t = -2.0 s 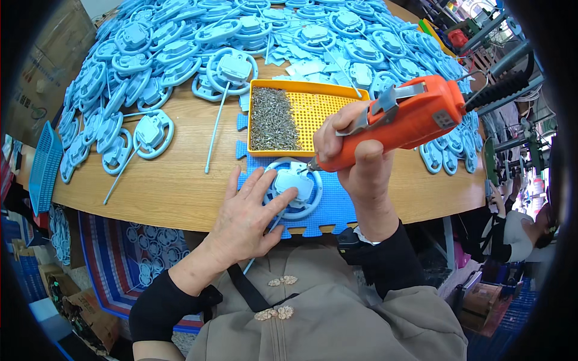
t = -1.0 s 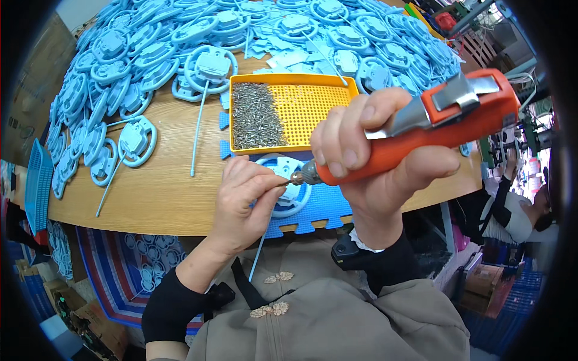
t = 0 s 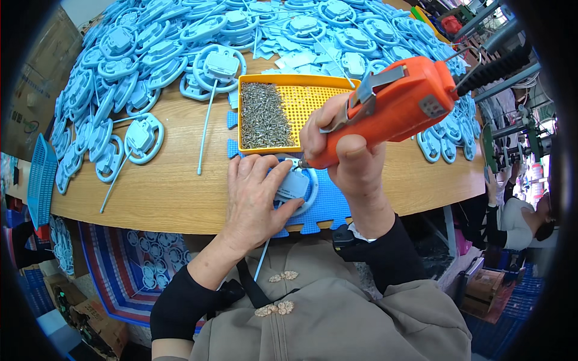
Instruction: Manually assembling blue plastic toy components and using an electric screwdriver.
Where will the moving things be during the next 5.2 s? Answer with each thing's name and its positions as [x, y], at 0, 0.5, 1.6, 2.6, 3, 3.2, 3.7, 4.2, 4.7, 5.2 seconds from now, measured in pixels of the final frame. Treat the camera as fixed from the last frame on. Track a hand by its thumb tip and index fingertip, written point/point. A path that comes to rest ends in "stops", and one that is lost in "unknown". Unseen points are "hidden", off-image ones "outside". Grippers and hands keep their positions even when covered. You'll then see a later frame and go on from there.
orange electric screwdriver: [387, 111] [398, 101] [431, 61] [418, 57] [424, 69] [418, 70] [400, 55] [384, 50] [411, 82] [374, 133]
blue toy steering wheel with rod: [290, 185] [265, 186] [157, 190] stops
blue toy steering wheel with rod: [219, 68] [219, 68] [219, 68] [219, 68] [219, 68] [219, 68] [213, 80] [268, 186] [271, 184] [273, 185]
left hand: [293, 201]/[291, 164] [269, 200]/[264, 166] [346, 248]/[363, 229] [344, 247]/[329, 191] [344, 241]/[338, 199] [236, 137]/[218, 113] [174, 124]/[178, 131] [223, 218]/[219, 210] [282, 202]/[269, 164] [285, 202]/[271, 163]
right hand: [354, 144]/[324, 113] [405, 127]/[331, 101] [428, 45]/[366, 38] [442, 46]/[383, 32] [431, 74]/[383, 52] [406, 76]/[376, 61] [389, 53]/[371, 48] [369, 47]/[357, 48] [438, 95]/[380, 65] [350, 176]/[316, 132]

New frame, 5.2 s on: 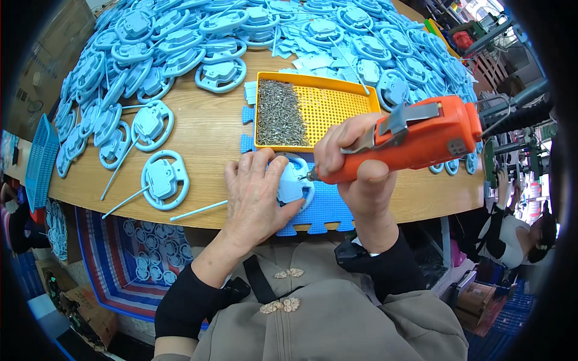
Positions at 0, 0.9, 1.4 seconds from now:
orange electric screwdriver: [399, 140] [432, 86] [443, 116]
blue toy steering wheel with rod: [286, 183] [157, 240] hidden
left hand: [295, 202]/[285, 161] [164, 254]/[148, 229] [366, 252]/[377, 210]
right hand: [379, 178]/[341, 134] [399, 90]/[392, 65] [542, 193]/[536, 117]

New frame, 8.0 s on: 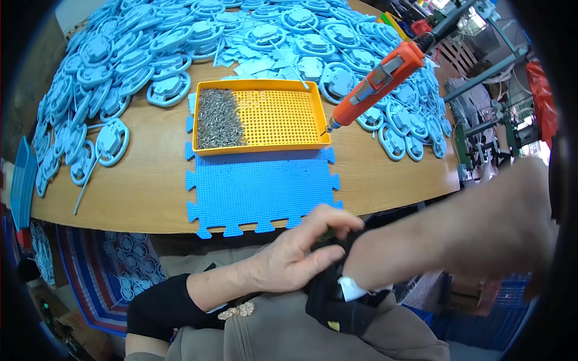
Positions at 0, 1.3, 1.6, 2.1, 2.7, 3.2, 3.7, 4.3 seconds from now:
left hand: [340, 254]/[352, 232] [322, 275]/[328, 220] [323, 269]/[342, 242] [314, 274]/[326, 255] [293, 274]/[290, 278] [289, 280]/[299, 262] [295, 254]/[292, 237] [300, 247]/[324, 210]

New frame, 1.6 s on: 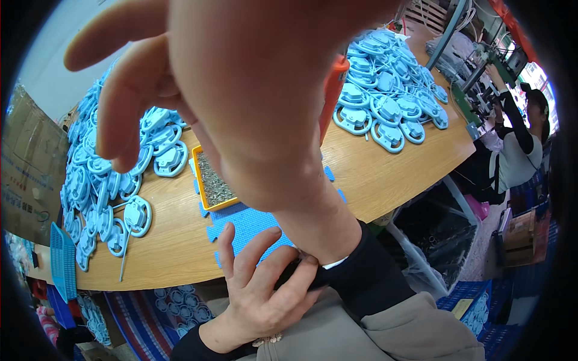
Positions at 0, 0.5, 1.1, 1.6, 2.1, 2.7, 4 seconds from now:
left hand: [318, 283]/[315, 260] [310, 290]/[308, 273] [292, 293]/[288, 297] [294, 298]/[291, 283] [293, 276]/[281, 264] [296, 269]/[294, 237] [287, 203]/[285, 192]
right hand: [173, 29]/[108, 83] [131, 128]/[107, 118] [85, 143]/[93, 127] [74, 230]/[100, 177] [118, 208]/[139, 168] [127, 188]/[145, 156] [172, 202]/[179, 198]

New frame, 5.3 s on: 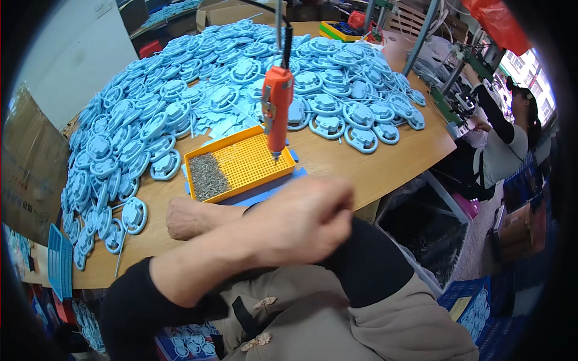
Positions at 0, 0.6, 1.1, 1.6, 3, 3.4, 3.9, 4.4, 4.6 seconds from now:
left hand: [340, 220]/[343, 213] [309, 241]/[311, 227] [346, 244]/[353, 222] [257, 254]/[251, 247] [285, 262]/[286, 254] [266, 211]/[269, 203] [275, 324]/[271, 313] [379, 306]/[395, 271] [421, 274]/[424, 260]
right hand: [183, 224]/[187, 219] [178, 211]/[181, 203] [177, 189]/[182, 179] [185, 83]/[175, 95] [233, 27]/[207, 37] [140, 47]/[152, 59] [156, 54]/[169, 59] [164, 99]/[168, 103] [165, 113]/[170, 116]

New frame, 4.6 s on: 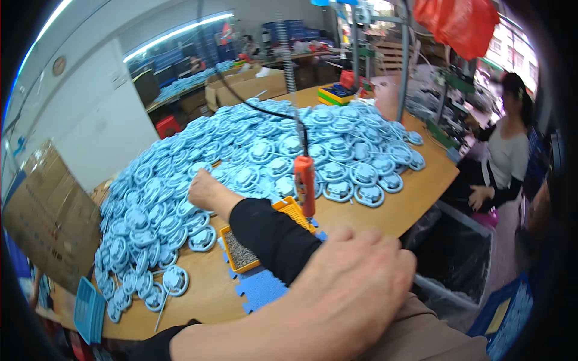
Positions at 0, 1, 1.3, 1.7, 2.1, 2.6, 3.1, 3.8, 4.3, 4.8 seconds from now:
left hand: [393, 285]/[395, 276] [337, 320]/[339, 311] [310, 289]/[303, 286] [320, 298]/[312, 296] [315, 302]/[306, 302] [195, 247]/[207, 247] [116, 255]/[119, 251] [53, 269]/[59, 266] [92, 246]/[96, 238] [135, 248]/[141, 242]
right hand: [198, 197]/[202, 199] [180, 177]/[190, 177] [182, 134]/[181, 146] [210, 131]/[204, 141] [222, 135]/[213, 142] [209, 129]/[203, 138] [190, 340]/[180, 332] [196, 348]/[177, 340] [200, 341]/[188, 333] [205, 330]/[196, 326]

